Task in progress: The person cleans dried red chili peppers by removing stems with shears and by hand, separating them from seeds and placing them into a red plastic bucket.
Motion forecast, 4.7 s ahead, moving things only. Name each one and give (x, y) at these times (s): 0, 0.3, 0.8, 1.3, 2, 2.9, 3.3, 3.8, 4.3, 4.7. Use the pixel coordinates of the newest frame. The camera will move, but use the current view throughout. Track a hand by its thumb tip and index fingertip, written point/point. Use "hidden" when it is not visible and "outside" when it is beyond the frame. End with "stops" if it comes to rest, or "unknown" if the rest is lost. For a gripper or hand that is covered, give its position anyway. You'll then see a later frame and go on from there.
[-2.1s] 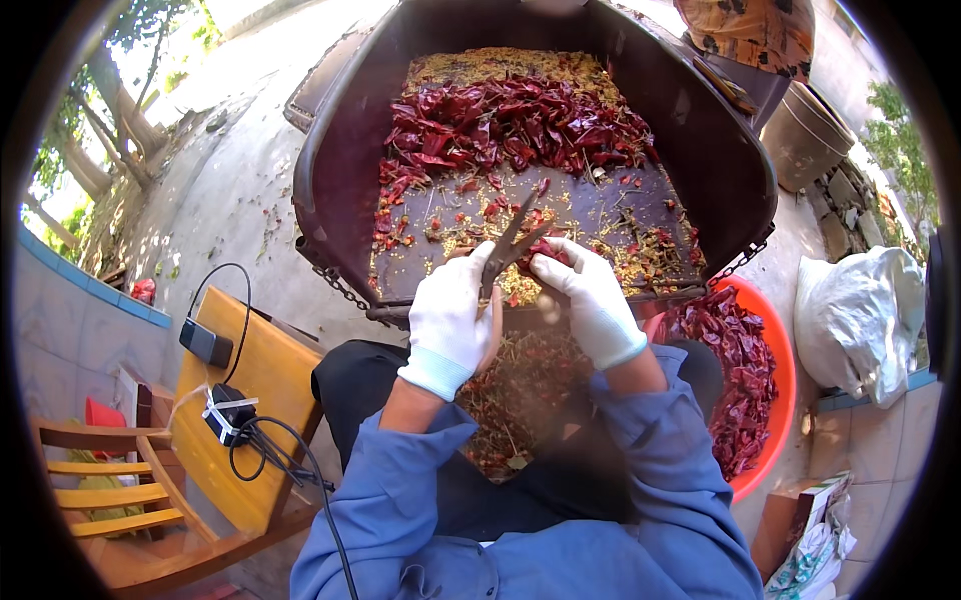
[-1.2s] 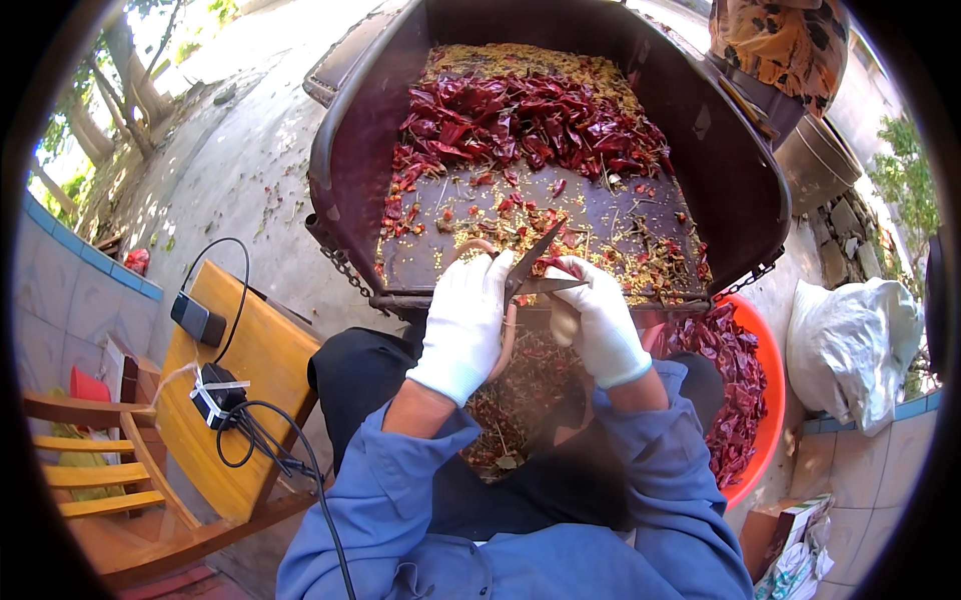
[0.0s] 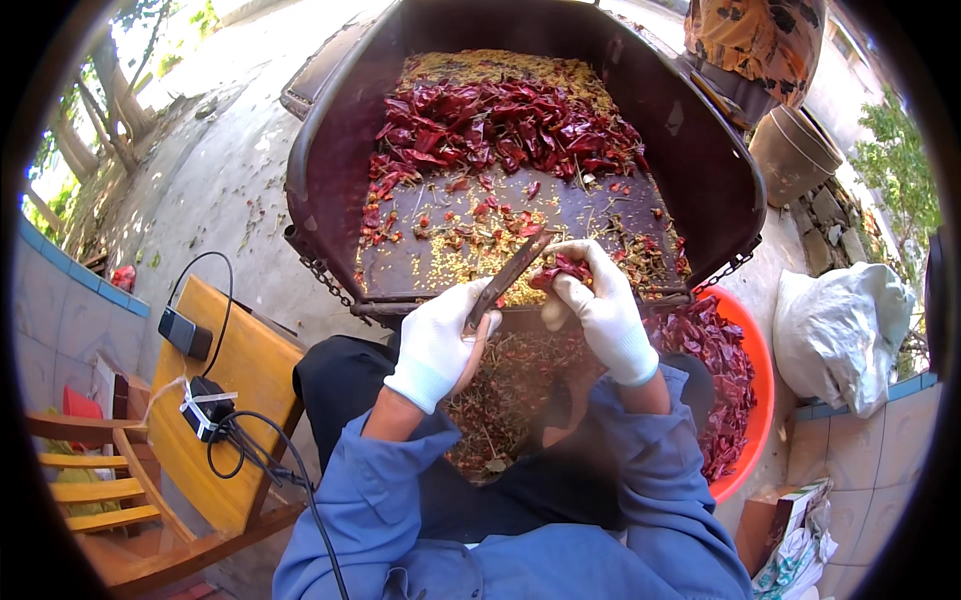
metal shears with pink handles: (488, 297) (481, 299) (476, 301) (479, 305) (469, 279) (394, 222) stops
bunch of dried red chilies: (562, 273) (552, 279) (540, 288) (531, 289) (559, 259) hidden hidden hidden hidden hidden
left hand: (493, 314)/(486, 286) (489, 310)/(496, 271) (482, 317)/(496, 272) (486, 322)/(494, 285) (477, 294)/(450, 281) (530, 270)/(531, 255) (508, 309)/(503, 301) (520, 285)/(512, 284) (500, 250)/(497, 240) (474, 231)/(474, 221)
right hand: (557, 278)/(551, 258) (546, 287)/(535, 264) (539, 299)/(529, 278) (535, 298)/(525, 283) (564, 254)/(563, 240) (659, 268)/(661, 251) (408, 171)/(399, 137) (511, 202)/(514, 193) (563, 195)/(566, 191) (550, 204)/(553, 192)

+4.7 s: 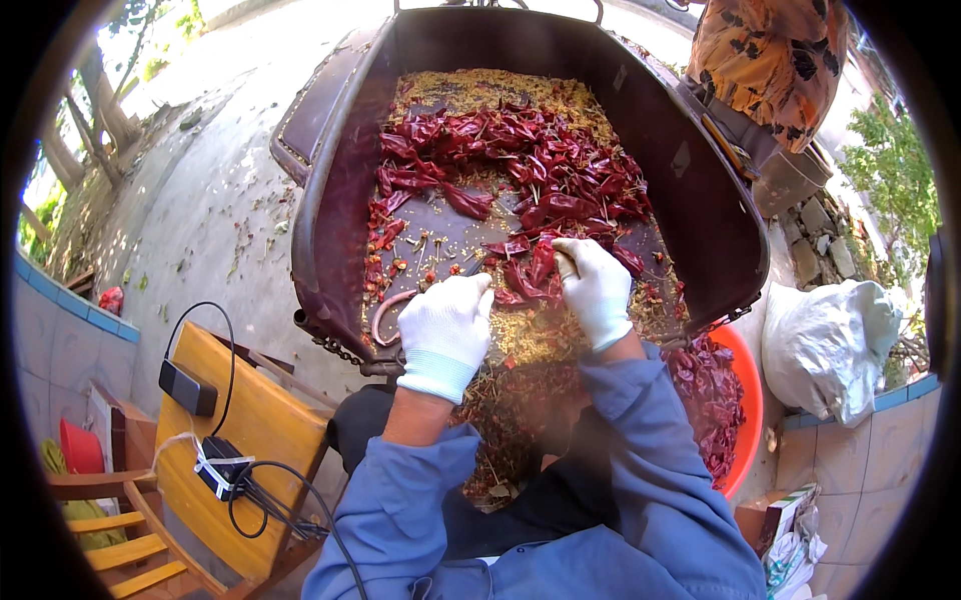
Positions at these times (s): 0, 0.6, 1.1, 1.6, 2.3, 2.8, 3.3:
bunch of dried red chilies: hidden hidden (512, 284) (500, 310) (442, 321) (450, 348) (477, 309)
left hand: (485, 294)/(484, 282) (496, 294)/(493, 282) (512, 290)/(501, 269) (506, 322)/(509, 288) (425, 277)/(449, 269) (452, 277)/(465, 275) (494, 310)/(476, 294)
right hand: (557, 256)/(559, 243) (565, 244)/(579, 232) (525, 312)/(526, 299) (510, 307)/(517, 302) (562, 260)/(557, 259) (521, 273)/(529, 265) (511, 318)/(517, 291)

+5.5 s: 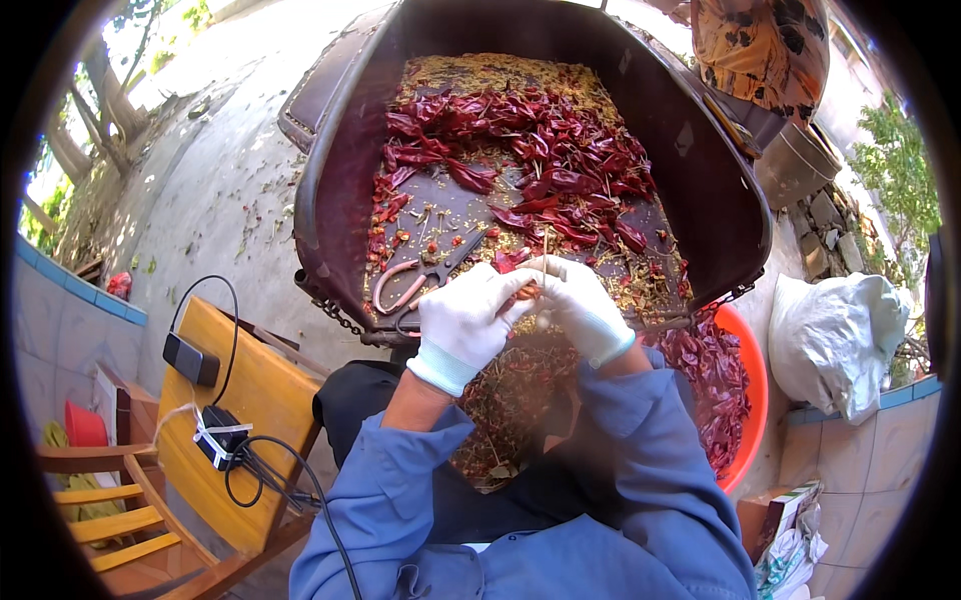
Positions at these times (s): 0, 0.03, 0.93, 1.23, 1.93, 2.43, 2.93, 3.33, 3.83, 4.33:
bunch of dried red chilies: (520, 294) (516, 293) (484, 286) (479, 291) (438, 292) (461, 281) (490, 306) (496, 313) (494, 298) (474, 295)
left hand: (523, 302)/(525, 271) (522, 299)/(521, 271) (515, 286)/(500, 288) (504, 280)/(499, 281) (458, 260)/(455, 262) (496, 273)/(486, 259) (488, 297)/(490, 282) (494, 314)/(493, 303) (513, 300)/(502, 294) (491, 280)/(496, 263)
right hand: (530, 273)/(520, 268) (529, 274)/(519, 268) (539, 278)/(524, 263) (537, 265)/(520, 261) (526, 255)/(529, 247) (498, 294)/(501, 276) (497, 292)/(506, 283) (504, 299)/(509, 298) (524, 271)/(522, 289) (589, 229)/(600, 223)

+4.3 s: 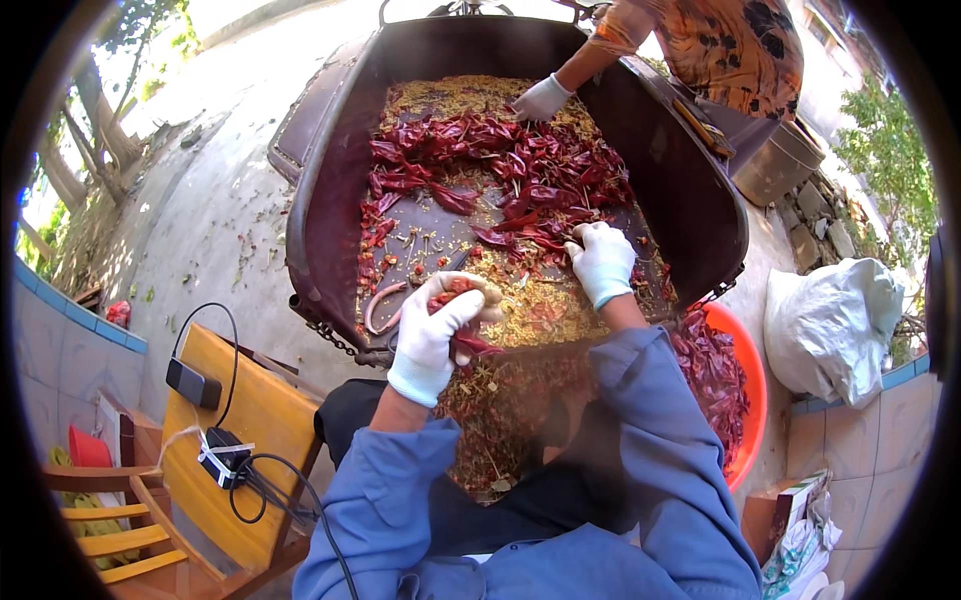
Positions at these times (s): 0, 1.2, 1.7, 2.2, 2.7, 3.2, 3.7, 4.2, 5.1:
bunch of dried red chilies: (456, 312) (485, 314) (453, 309) (442, 295) (492, 304) (479, 325) (486, 315) (497, 322) (629, 444)
left hand: (472, 297)/(477, 280) (495, 314)/(488, 299) (466, 285)/(474, 279) (468, 293)/(463, 271) (508, 316)/(502, 284) (505, 340)/(497, 322) (514, 316)/(505, 303) (521, 336)/(520, 300) (546, 279)/(549, 258)
right hand: (570, 241)/(579, 235) (500, 309)/(499, 291) (540, 264)/(534, 247) (513, 246)/(521, 245) (518, 301)/(520, 295) (505, 321)/(501, 307) (553, 254)/(537, 242) (528, 323)/(518, 308) (631, 452)/(617, 410)

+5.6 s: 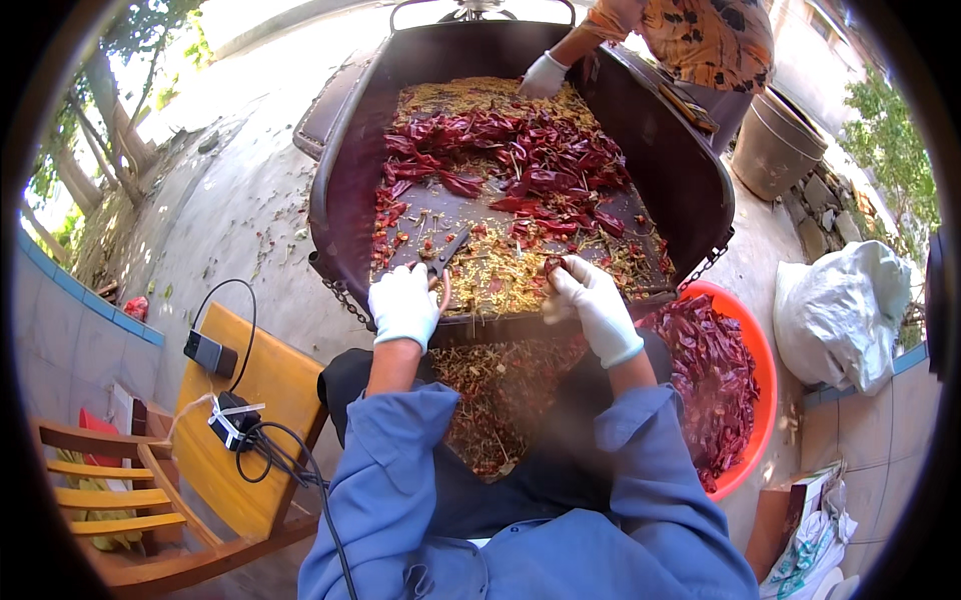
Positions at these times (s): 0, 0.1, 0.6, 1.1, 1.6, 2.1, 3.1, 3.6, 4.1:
metal shears with pink handles: (435, 268) (439, 272) (442, 267) (461, 271) (502, 308) (507, 310) (442, 255) (434, 247) (434, 247)
bunch of dried red chilies: (554, 268) (552, 274) (537, 289) (539, 287) (542, 295) (539, 300) (713, 340) hidden hidden
left hand: (428, 293)/(417, 274) (433, 302)/(422, 278) (453, 322)/(426, 274) (479, 284)/(473, 270) (494, 328)/(503, 285) (494, 328)/(505, 289) (439, 263)/(425, 257) (492, 276)/(492, 265) (510, 272)/(514, 246)
right hand: (554, 270)/(546, 277) (554, 275)/(545, 282) (542, 288)/(534, 289) (545, 286)/(535, 291) (545, 306)/(539, 295) (537, 308)/(531, 300) (717, 338)/(718, 328) (629, 228)/(628, 212) (580, 214)/(581, 216)

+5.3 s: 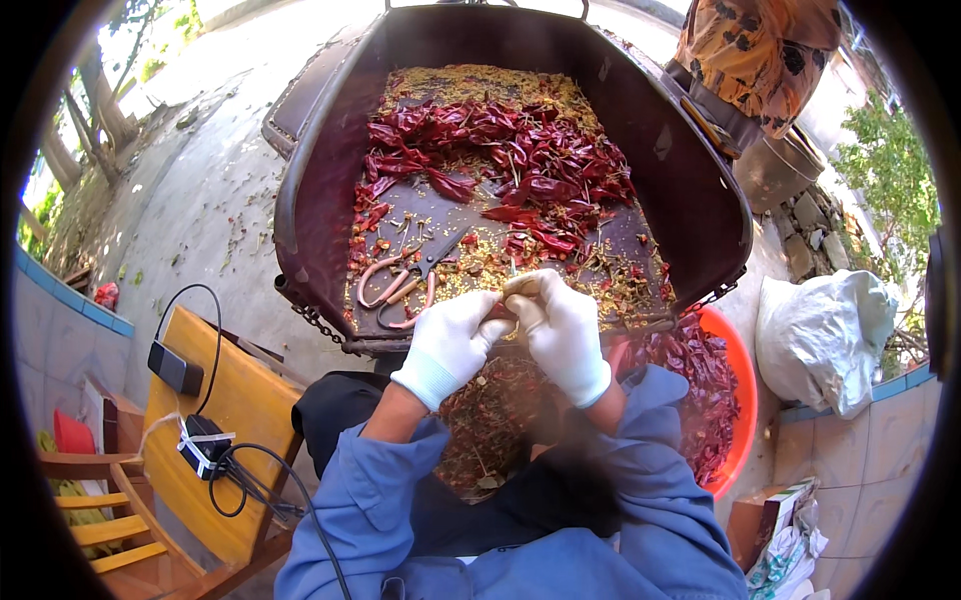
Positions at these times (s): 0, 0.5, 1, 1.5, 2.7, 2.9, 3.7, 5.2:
bunch of dried red chilies: (500, 310) (500, 297) (466, 308) hidden (470, 300) (449, 306) (470, 290) (430, 300)
single dried red chili: (553, 242) (553, 242) (553, 241) (517, 264) hidden hidden hidden hidden
left hand: (505, 323)/(498, 297) (506, 301)/(510, 293) (442, 259)/(462, 291) (502, 300)/(511, 259) (475, 310)/(479, 317) (457, 290)/(470, 303) (496, 290)/(483, 274) (456, 299)/(460, 276)
right hand: (514, 298)/(515, 288) (546, 260)/(532, 253) (566, 252)/(574, 239) (537, 272)/(536, 281) (590, 241)/(587, 235) (577, 234)/(574, 229) (507, 291)/(504, 281) (552, 201)/(552, 175)

